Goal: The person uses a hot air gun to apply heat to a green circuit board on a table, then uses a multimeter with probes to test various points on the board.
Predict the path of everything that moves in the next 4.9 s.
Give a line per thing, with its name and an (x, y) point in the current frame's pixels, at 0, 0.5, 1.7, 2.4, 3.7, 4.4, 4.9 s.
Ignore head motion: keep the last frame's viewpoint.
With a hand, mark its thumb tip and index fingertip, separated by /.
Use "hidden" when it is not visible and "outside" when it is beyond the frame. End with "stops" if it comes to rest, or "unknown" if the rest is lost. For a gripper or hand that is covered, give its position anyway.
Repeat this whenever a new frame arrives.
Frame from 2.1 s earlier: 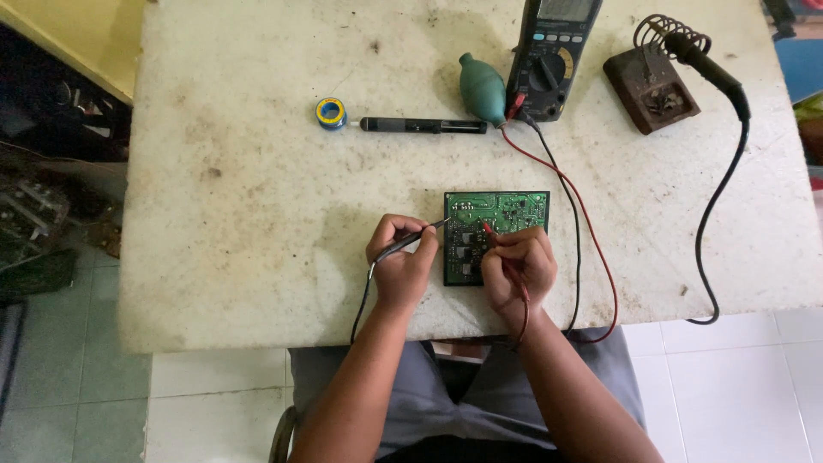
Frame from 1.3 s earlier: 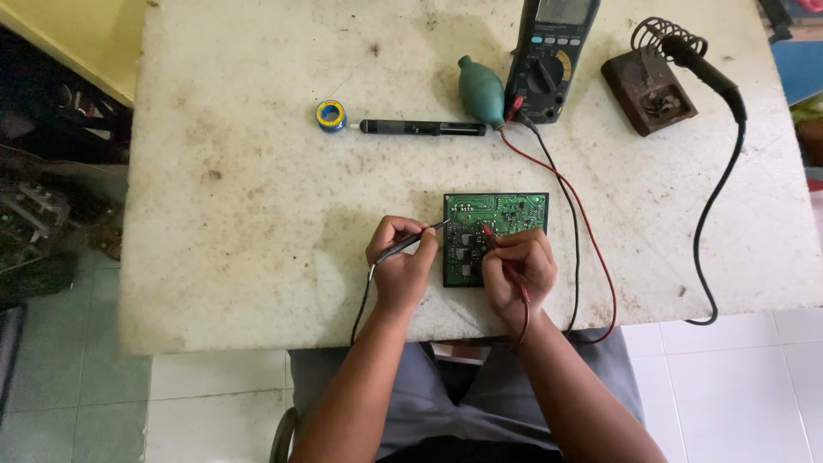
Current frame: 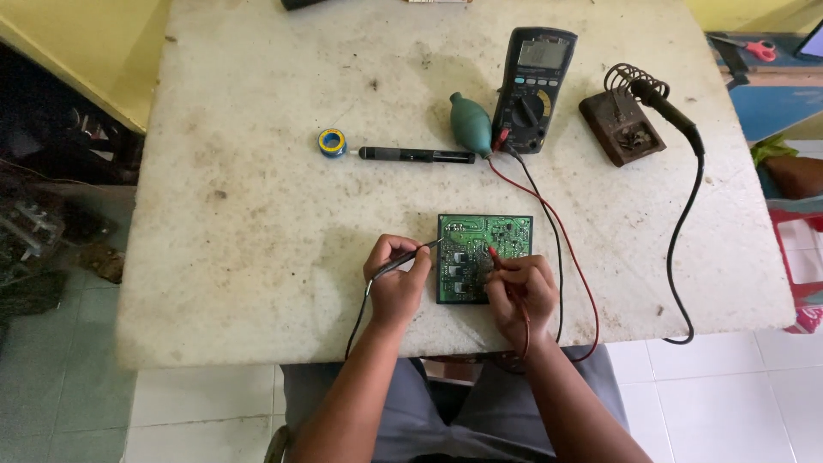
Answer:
black multimeter probe: (401, 260) (425, 279) (434, 270) stops
left hand: (424, 249)/(414, 252) (451, 262)/(440, 270) (459, 257)/(446, 262) stops

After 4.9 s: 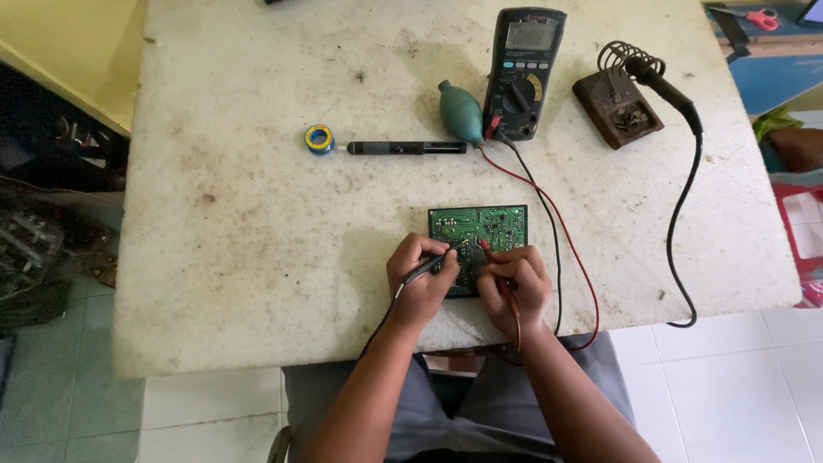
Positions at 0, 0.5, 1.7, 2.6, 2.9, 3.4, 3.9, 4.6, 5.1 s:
right hand: (492, 268)/(493, 271) (495, 270)/(499, 276) (495, 274)/(497, 280) stops

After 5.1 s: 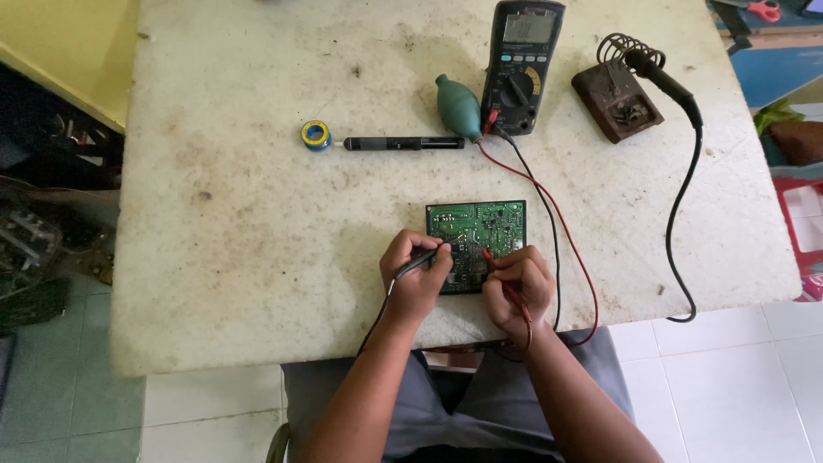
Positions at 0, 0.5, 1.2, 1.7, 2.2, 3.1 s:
red multimeter probe: (498, 273) (498, 273) (497, 272) (497, 272) (497, 272) (522, 249)
right hand: (497, 274)/(499, 279) (497, 273)/(498, 279) (496, 274)/(498, 279) (498, 273)/(499, 279) (497, 274)/(498, 279) (515, 253)/(524, 261)

